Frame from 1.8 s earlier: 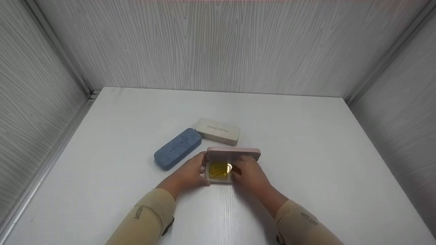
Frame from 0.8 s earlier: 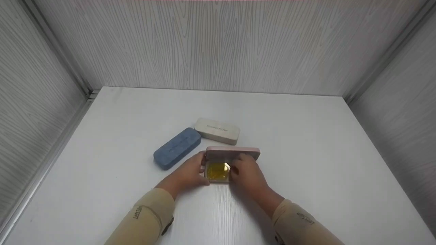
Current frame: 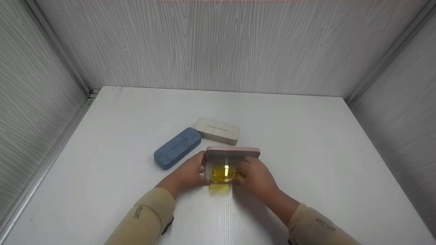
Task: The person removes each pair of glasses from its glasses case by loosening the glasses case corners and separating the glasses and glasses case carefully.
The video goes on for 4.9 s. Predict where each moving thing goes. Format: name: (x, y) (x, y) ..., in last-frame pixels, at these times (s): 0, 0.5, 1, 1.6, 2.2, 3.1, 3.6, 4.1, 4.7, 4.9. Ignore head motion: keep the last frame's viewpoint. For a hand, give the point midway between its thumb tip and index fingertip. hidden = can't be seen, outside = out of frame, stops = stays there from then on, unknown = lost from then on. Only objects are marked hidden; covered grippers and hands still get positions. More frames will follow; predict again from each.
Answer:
yellow sunglasses: (232, 174) (234, 187) (232, 192) (232, 192) (236, 192) stops
right hand: (234, 171) (236, 182) (233, 186) (232, 188) (239, 160) (248, 144) (246, 148) (245, 152) (246, 156) (246, 158)

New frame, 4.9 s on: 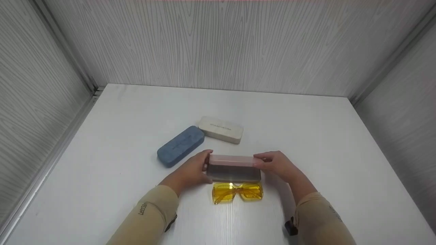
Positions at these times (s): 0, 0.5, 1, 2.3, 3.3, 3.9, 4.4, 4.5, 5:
pink glasses case: (234, 168) (234, 168) (235, 169) (237, 167) (274, 152) (296, 161) (299, 166) stops
left hand: (210, 162) (210, 162) (211, 162) (213, 164) (247, 142) (270, 151) (276, 159) stops
right hand: (249, 157) (248, 162) (247, 165) (251, 164) (289, 153) (311, 162) (313, 166) (313, 166) (310, 163)

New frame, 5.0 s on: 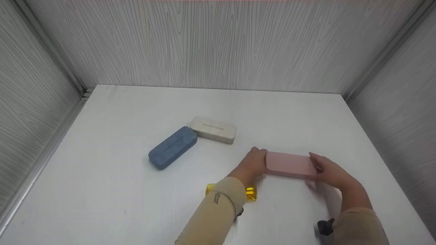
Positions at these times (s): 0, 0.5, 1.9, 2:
left hand: (268, 157) (254, 145) (207, 133) (206, 133)
right hand: (304, 161) (298, 145) (246, 129) (244, 127)

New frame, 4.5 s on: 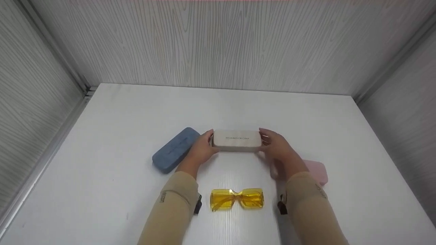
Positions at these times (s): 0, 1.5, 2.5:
cream glasses case: (237, 140) (236, 140) (227, 166)
left hand: (213, 136) (212, 137) (202, 162)
right hand: (255, 135) (255, 139) (246, 162)

